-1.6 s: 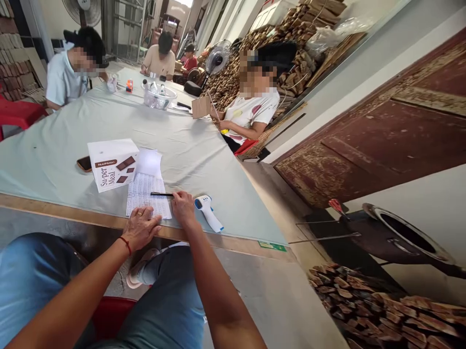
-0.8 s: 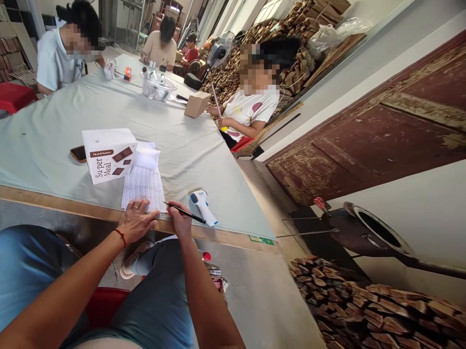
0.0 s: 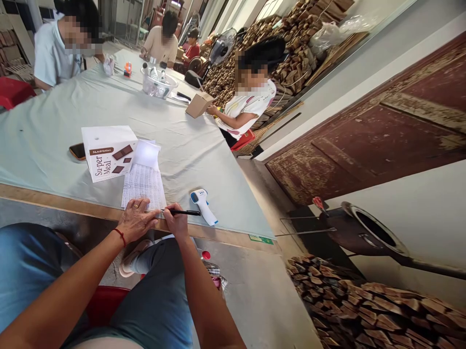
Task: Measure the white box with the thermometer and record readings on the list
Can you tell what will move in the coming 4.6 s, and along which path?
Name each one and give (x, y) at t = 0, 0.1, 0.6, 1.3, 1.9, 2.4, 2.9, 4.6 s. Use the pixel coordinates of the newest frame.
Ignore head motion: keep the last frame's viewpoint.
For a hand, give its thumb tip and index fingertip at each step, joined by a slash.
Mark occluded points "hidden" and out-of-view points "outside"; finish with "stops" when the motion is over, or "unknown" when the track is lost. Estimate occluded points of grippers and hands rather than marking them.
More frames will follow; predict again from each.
black pen: (182, 212) (182, 212) (183, 212) (185, 212) (183, 212) (186, 212) (184, 212) (169, 218)
left hand: (154, 220)/(159, 212) (154, 219)/(159, 213) (154, 220)/(159, 213) (155, 220)/(158, 213) (155, 220)/(158, 213) (155, 220)/(158, 213) (152, 218)/(152, 213) (102, 168)/(82, 144)
right hand: (166, 210)/(166, 212) (166, 210)/(166, 213) (167, 210)/(167, 213) (169, 209)/(169, 213) (168, 209)/(168, 212) (170, 210)/(169, 213) (169, 210)/(169, 213) (159, 203)/(157, 198)

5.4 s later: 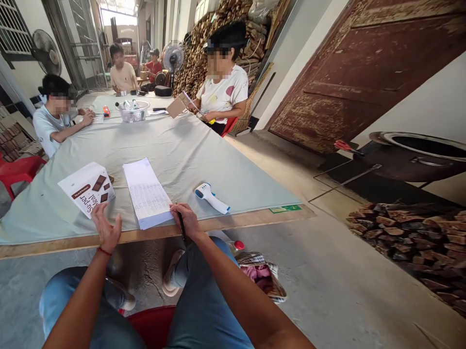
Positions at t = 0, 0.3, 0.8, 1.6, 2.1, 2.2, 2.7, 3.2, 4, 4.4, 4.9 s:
black pen: (181, 226) (186, 221) (197, 216) (205, 216) (193, 222) (191, 222) (181, 233) (197, 213) (197, 222) (191, 223) (184, 224)
paper list of several sheets: (148, 195) (149, 195) (154, 199) (150, 201) (148, 204) (148, 204) (144, 205) (149, 204) (149, 207) (148, 208) (152, 208)
left hand: (118, 213)/(106, 204) (130, 207)/(124, 196) (136, 208)/(131, 201) (132, 206)/(128, 216) (131, 206)/(130, 211) (131, 206)/(130, 211) (130, 202)/(130, 207) (131, 202)/(128, 213) (130, 206)/(127, 202) (128, 206)/(130, 204) (134, 212)/(135, 201)
right hand: (172, 211)/(169, 213) (175, 206)/(174, 209) (187, 200)/(185, 204) (193, 199)/(190, 203) (175, 210)/(176, 207) (173, 213)/(174, 208) (164, 222)/(165, 218) (182, 202)/(181, 211) (179, 206)/(179, 211) (171, 213)/(171, 214) (166, 231)/(166, 209)

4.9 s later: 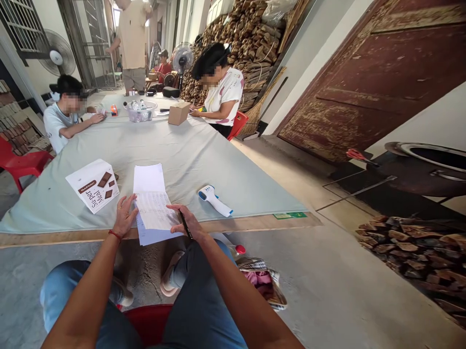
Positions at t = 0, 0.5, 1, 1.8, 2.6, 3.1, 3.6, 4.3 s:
black pen: (185, 224) (186, 224) (188, 224) (204, 219) (187, 207) (178, 209) (176, 213) (183, 216)
left hand: (136, 209)/(137, 198) (136, 210)/(140, 210) (138, 208)/(137, 214) (133, 209)/(130, 197) stops
right hand: (167, 229)/(168, 208) (168, 230)/(168, 209) (170, 215)/(176, 216) (188, 201)/(189, 207) (177, 196)/(183, 191) (168, 199)/(172, 197) (164, 206)/(168, 200) (168, 205)/(174, 205)

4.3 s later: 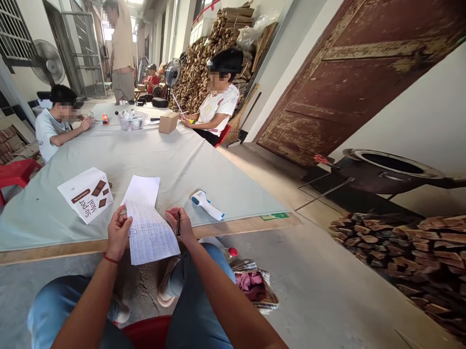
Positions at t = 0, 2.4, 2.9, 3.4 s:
black pen: (178, 223) (226, 296) (192, 298) (203, 284)
paper list of several sheets: (149, 223) (135, 328) (145, 297) (154, 264)
left hand: (133, 218)/(126, 206) (101, 234)/(97, 235) unknown
right hand: (164, 213)/(170, 212) (178, 281)/(169, 272) (162, 266)/(167, 267) (175, 251)/(180, 258)

